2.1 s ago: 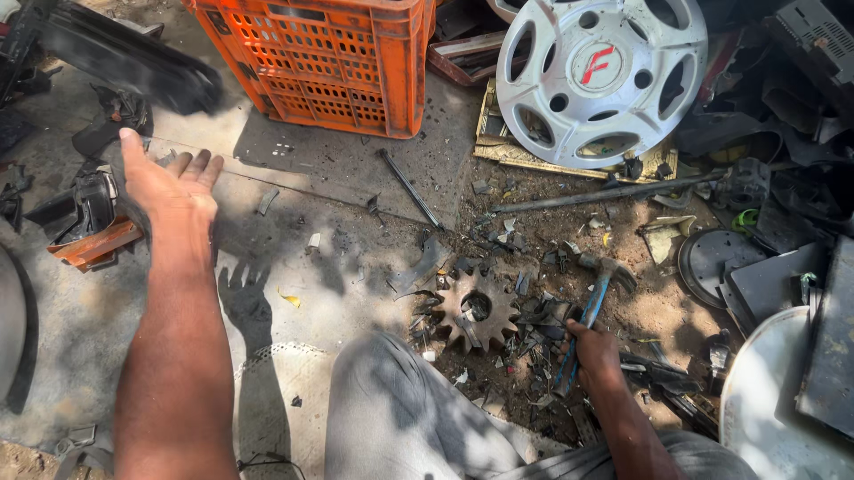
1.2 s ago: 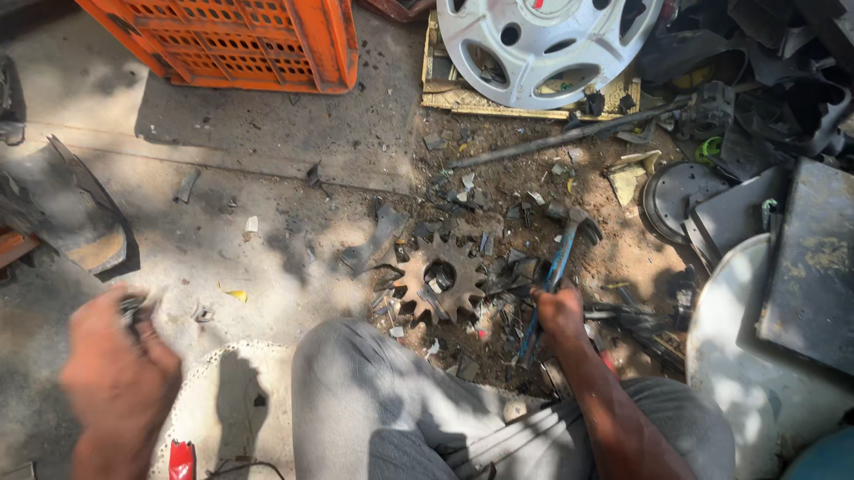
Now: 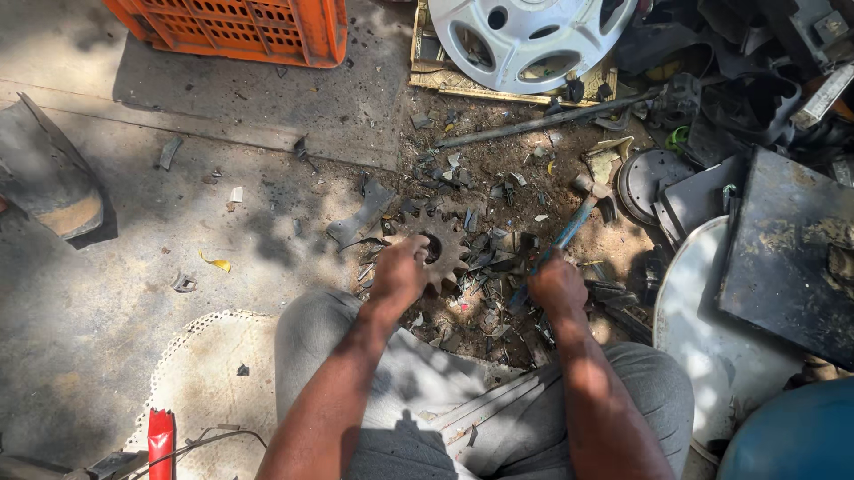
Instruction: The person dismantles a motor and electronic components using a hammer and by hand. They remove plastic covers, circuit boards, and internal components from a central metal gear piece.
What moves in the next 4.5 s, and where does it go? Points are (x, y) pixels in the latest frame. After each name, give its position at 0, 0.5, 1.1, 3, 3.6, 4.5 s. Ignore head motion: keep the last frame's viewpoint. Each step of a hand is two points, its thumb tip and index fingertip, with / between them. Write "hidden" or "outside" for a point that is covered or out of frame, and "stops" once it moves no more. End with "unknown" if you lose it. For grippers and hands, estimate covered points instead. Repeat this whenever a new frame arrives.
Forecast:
blue-handled claw hammer: (572, 228) (550, 260) (563, 230) (563, 230) (562, 238) (534, 225)
flat grey plastic strip: (362, 216) (359, 211) (366, 192) hidden hidden hidden
black plastic part with metal strip: (607, 293) (592, 281) (578, 269) (499, 231) (413, 233) (416, 243)
left hand: (423, 260)/(433, 248) (352, 199)/(339, 197) (373, 184)/(370, 196) (471, 252)/(469, 253) (393, 250)/(395, 252) (373, 232)/(385, 245)
right hand: (540, 270)/(552, 250) (562, 217)/(560, 210) (584, 281)/(585, 276) (483, 269)/(511, 232) (533, 262)/(553, 261) (523, 268)/(531, 257)

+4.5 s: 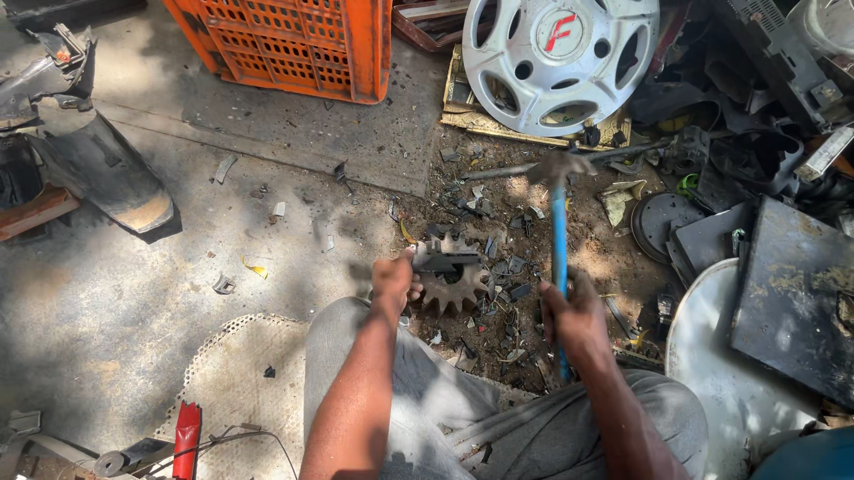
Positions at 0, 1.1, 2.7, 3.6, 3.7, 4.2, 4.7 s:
blue-handled claw hammer: (559, 247) (525, 267) (557, 279) (557, 280) (562, 280) (599, 287) (595, 285)
black plastic part with metal strip: (446, 259) (447, 272) (469, 272) (253, 164) hidden hidden hidden
left hand: (403, 249)/(413, 261) (420, 249)/(415, 259) (463, 274)/(495, 240) (254, 179)/(244, 158) (235, 151)/(207, 109) (363, 172)/(342, 155) (410, 175)/(412, 173)
right hand: (548, 286)/(555, 278) (523, 314)/(530, 301) (542, 291)/(541, 296) (539, 294)/(538, 300) (538, 293)/(539, 296) (582, 305)/(589, 310) (438, 200)/(443, 175)

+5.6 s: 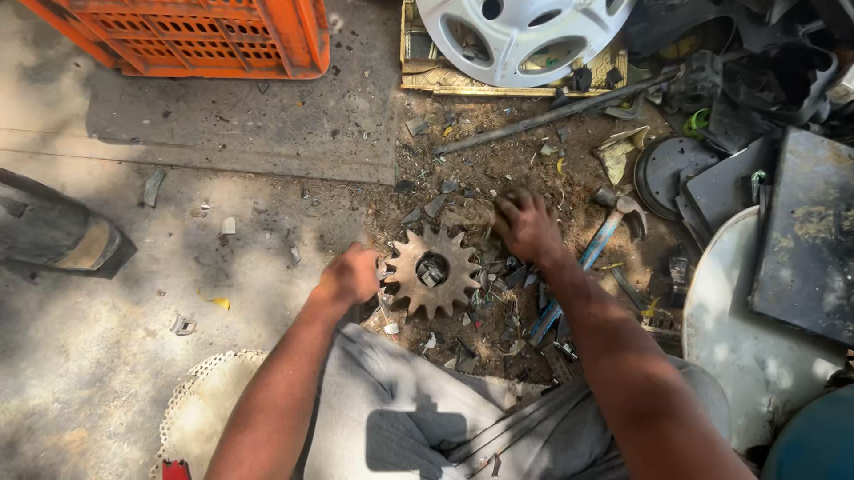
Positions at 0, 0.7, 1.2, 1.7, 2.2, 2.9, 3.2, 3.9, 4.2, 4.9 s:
blue-handled claw hammer: (590, 255) (590, 255) (578, 253) (624, 262) stops
left hand: (369, 277)/(373, 267) (365, 288)/(348, 272) (416, 320)/(382, 312) (517, 346)/(495, 320) (495, 354)/(479, 313) (420, 314)/(416, 318) (392, 312)/(373, 295) (428, 286)/(424, 285) (447, 281)/(441, 277) (506, 371)/(478, 304)
right hand: (490, 221)/(497, 199) (473, 314)/(482, 273) (564, 270)/(577, 277) (610, 287)/(630, 288) (538, 338)/(537, 314) (521, 310)/(524, 284) (475, 334)/(479, 284) (448, 377)/(436, 361) (483, 356)/(460, 347) (519, 332)/(517, 271)

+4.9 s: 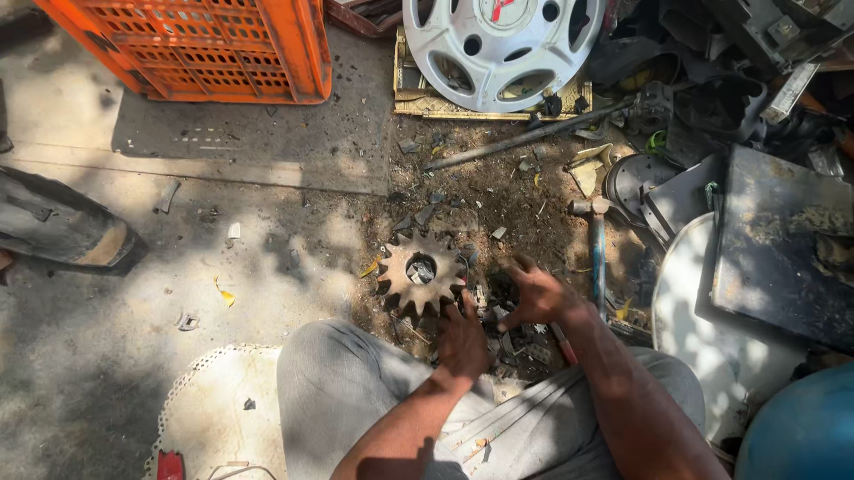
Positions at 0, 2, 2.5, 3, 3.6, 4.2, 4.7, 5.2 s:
left hand: (488, 357)/(463, 294) (485, 308)/(490, 309) (421, 237)/(426, 244) (425, 196)/(421, 184) (385, 212)/(387, 209) (370, 235)/(395, 222) (375, 287)/(375, 267) (407, 313)/(400, 302)
right hand: (501, 321)/(500, 264) (485, 251)/(484, 222) (472, 296)/(463, 281) (431, 204)/(431, 181) (458, 280)/(452, 255) (467, 299)/(466, 267) (510, 367)/(510, 309) (515, 331)/(524, 320)

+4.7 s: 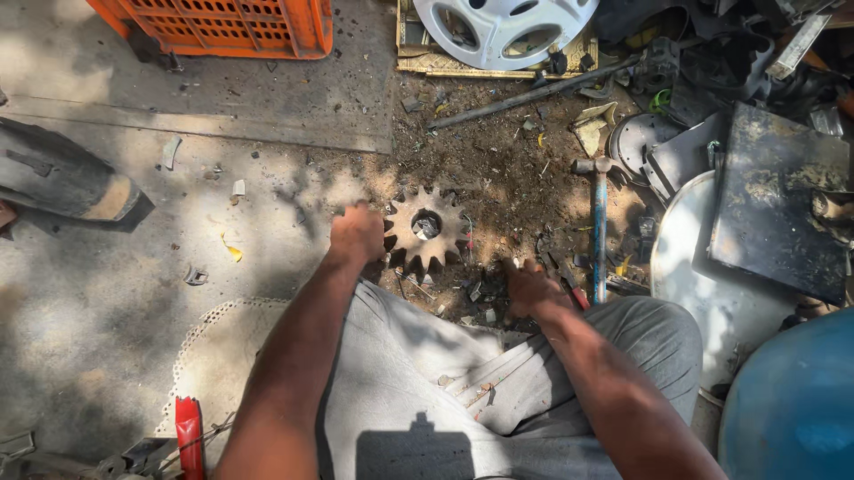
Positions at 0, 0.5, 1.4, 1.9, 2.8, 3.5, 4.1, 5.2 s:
left hand: (372, 244)/(371, 225) (404, 270)/(397, 260) (372, 249)/(366, 220) (369, 250)/(371, 247) (426, 242)/(422, 238) (481, 280)/(476, 285) (470, 263)/(467, 271) (468, 287)/(456, 290)
right hand: (505, 319)/(504, 264) (510, 285)/(518, 275) (477, 289)/(459, 283) (466, 278)/(450, 272) (511, 300)/(502, 282) (528, 325)/(535, 316) (522, 347)/(528, 343) (507, 281)/(508, 240)

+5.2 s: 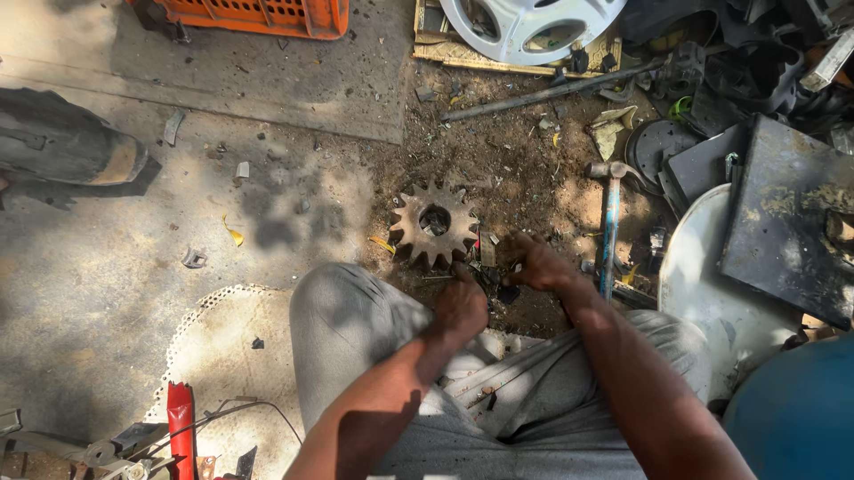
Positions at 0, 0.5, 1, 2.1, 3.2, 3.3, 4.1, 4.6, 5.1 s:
handful of dark plastic fragments: (494, 280) (487, 269) (178, 91) hidden hidden hidden hidden hidden hidden
left hand: (472, 281)/(459, 283) (483, 286)/(479, 264) (179, 157)/(160, 156) (459, 217)/(447, 196) (480, 234)/(477, 220) (482, 233)/(478, 216) (487, 232)/(483, 220) (494, 235)/(491, 227) (479, 239)/(482, 233)
right hand: (511, 278)/(514, 238) (500, 291)/(495, 265) (274, 140)/(249, 55) (519, 352)/(531, 349) (541, 288)/(551, 289) (522, 322)/(531, 323) (525, 298)/(526, 296) (539, 312)/(538, 311) (534, 348)/(540, 352)

